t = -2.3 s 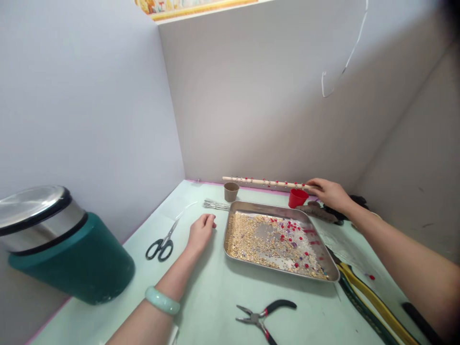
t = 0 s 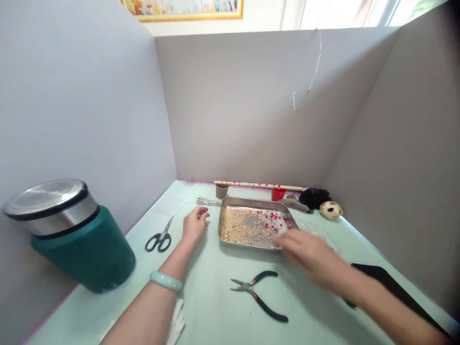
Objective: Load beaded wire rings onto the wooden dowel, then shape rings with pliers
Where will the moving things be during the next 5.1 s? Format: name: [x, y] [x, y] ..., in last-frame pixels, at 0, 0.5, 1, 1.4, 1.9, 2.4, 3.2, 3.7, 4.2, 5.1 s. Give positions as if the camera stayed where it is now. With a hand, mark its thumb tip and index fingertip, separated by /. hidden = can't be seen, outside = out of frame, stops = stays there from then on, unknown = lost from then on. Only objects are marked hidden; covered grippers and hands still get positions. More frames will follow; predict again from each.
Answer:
small pliers with black and red handles: [252, 288] [251, 278] [273, 254] [274, 267] [274, 268] [273, 269] [265, 283] [262, 293] [274, 269] [278, 268]
beaded wire ring: hidden hidden [255, 236] [258, 244] [257, 243] [259, 244] hidden hidden [259, 242] [261, 252]
left hand: [207, 214]/[209, 210] [230, 215]/[237, 211] [257, 234]/[255, 233] [262, 247]/[259, 243] [261, 244]/[258, 242] [262, 242]/[258, 242] [241, 263]/[244, 270] [243, 280]/[248, 285] [260, 242]/[258, 243] [265, 247]/[258, 245]

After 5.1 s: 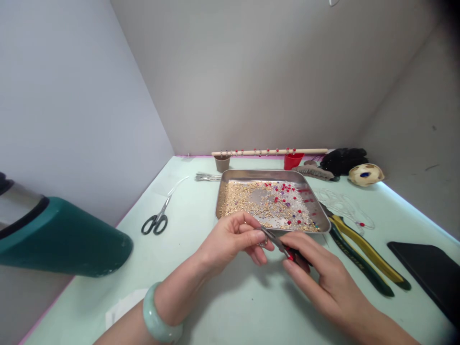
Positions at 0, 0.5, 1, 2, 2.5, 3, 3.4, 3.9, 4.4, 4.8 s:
small pliers with black and red handles: [287, 251] [288, 253] [290, 248] [286, 247] [284, 249] [285, 257] [292, 302] [284, 249] stops
beaded wire ring: [263, 241] [263, 246] [262, 245] [256, 229] [257, 231] [256, 244] [256, 309] [257, 229] stops
left hand: [267, 235]/[259, 232] [266, 241]/[260, 238] [266, 247]/[260, 242] [264, 235]/[264, 236] [260, 234]/[263, 236] [263, 252]/[262, 256] [261, 306]/[265, 312] [260, 233]/[261, 234] [251, 233]/[256, 237] [263, 234]/[262, 238]
right hand: [287, 263]/[277, 248] [289, 262]/[277, 246] [291, 255]/[280, 251] [285, 253]/[276, 246] [283, 255]/[274, 246] [289, 267]/[277, 258] [293, 300]/[277, 290] [284, 256]/[272, 245] [280, 257]/[270, 247] [282, 257]/[270, 250]

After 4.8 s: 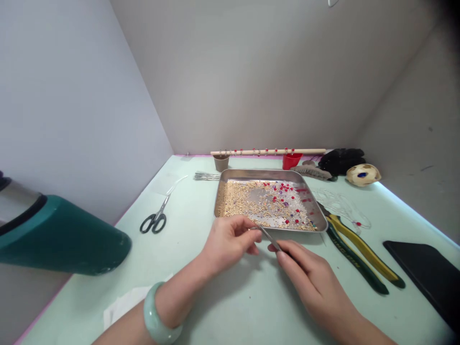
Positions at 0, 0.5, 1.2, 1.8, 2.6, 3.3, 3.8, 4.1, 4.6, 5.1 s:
small pliers with black and red handles: [278, 248] [279, 250] [281, 256] [283, 260] [282, 258] [281, 255] [280, 246] [281, 254] [280, 255] [278, 257]
beaded wire ring: [257, 228] [259, 236] [258, 227] [262, 228] [260, 227] [259, 223] [261, 226] [261, 229] [259, 233] [256, 239]
left hand: [261, 233]/[260, 236] [265, 238]/[262, 235] [263, 229]/[260, 225] [263, 229]/[263, 225] [263, 235]/[266, 234] [260, 227]/[262, 228] [266, 236]/[265, 236] [264, 229]/[264, 231] [259, 225]/[266, 224] [261, 230]/[273, 231]
right hand: [279, 256]/[267, 249] [281, 256]/[268, 250] [287, 251]/[269, 258] [287, 252]/[270, 260] [283, 248]/[268, 258] [282, 251]/[267, 263] [282, 250]/[278, 266] [282, 252]/[270, 262] [280, 253]/[269, 265] [279, 257]/[266, 268]

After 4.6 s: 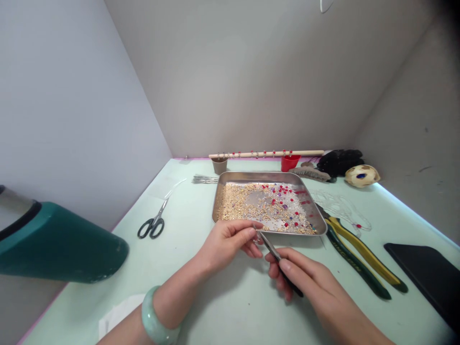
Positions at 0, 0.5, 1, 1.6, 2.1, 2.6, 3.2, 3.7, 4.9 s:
small pliers with black and red handles: [279, 260] [277, 262] [276, 261] [281, 270] [284, 281] [284, 282] [281, 287] [285, 271] [285, 250]
beaded wire ring: [257, 237] [255, 244] [255, 247] [255, 259] [258, 273] [259, 274] [259, 274] [252, 243] [268, 234]
left hand: [258, 229]/[265, 228] [260, 234]/[272, 235] [264, 242]/[273, 251] [264, 247]/[271, 260] [270, 261]/[278, 275] [272, 262]/[279, 275] [270, 258]/[278, 266] [251, 225]/[264, 235] [266, 244]/[267, 239]
right hand: [280, 258]/[268, 270] [278, 262]/[265, 273] [278, 264]/[268, 279] [285, 281]/[264, 269] [292, 293]/[275, 298] [287, 293]/[273, 300] [288, 298]/[259, 280] [289, 282]/[273, 271] [287, 254]/[275, 258]

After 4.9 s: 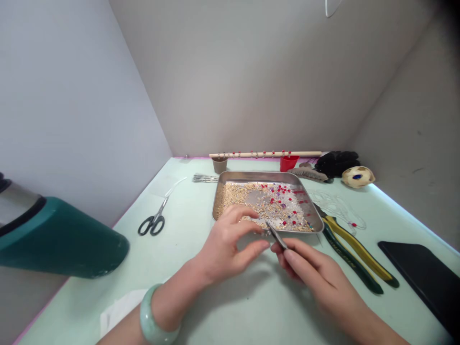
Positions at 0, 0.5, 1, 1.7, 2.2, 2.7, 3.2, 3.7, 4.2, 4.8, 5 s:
beaded wire ring: [267, 230] [268, 230] [268, 233] [263, 229] [263, 231] [261, 229] [260, 229] stops
left hand: [264, 239]/[265, 235] [263, 238]/[268, 242] [267, 238]/[272, 243] [264, 231]/[267, 241] [263, 231]/[267, 241] [258, 233]/[262, 240] [265, 232]/[267, 242] [261, 233]/[262, 242] [260, 231]/[262, 245] [257, 226]/[258, 236] [259, 229]/[259, 239]
right hand: [285, 250]/[273, 254] [285, 250]/[269, 251] [282, 257]/[272, 251] [281, 251]/[265, 256] [285, 255]/[274, 247] [282, 249]/[273, 248] [283, 247]/[273, 255] [280, 253]/[268, 247] [278, 254]/[271, 256] [279, 254]/[269, 245] [279, 255]/[268, 245]

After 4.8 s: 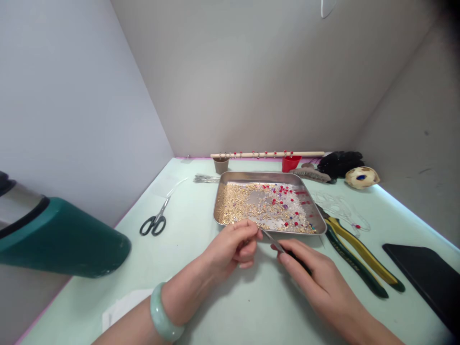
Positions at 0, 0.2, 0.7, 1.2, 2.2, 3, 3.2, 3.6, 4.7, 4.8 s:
small pliers with black and red handles: [282, 249] [281, 250] [279, 248] [283, 249] [282, 238] [284, 250] [283, 249] [281, 248] [281, 251] [281, 252]
left hand: [258, 228]/[260, 238] [261, 230]/[260, 241] [266, 232]/[262, 240] [264, 232]/[265, 242] [261, 235]/[260, 246] [256, 231]/[260, 241] [260, 231]/[264, 242] [261, 234]/[262, 251] stops
right hand: [281, 256]/[271, 247] [280, 257]/[269, 247] [280, 252]/[270, 254] [282, 255]/[270, 250] [284, 244]/[276, 236] [281, 254]/[274, 246] [282, 255]/[273, 246] [282, 256]/[273, 246] [282, 261]/[270, 249] [282, 262]/[269, 249]

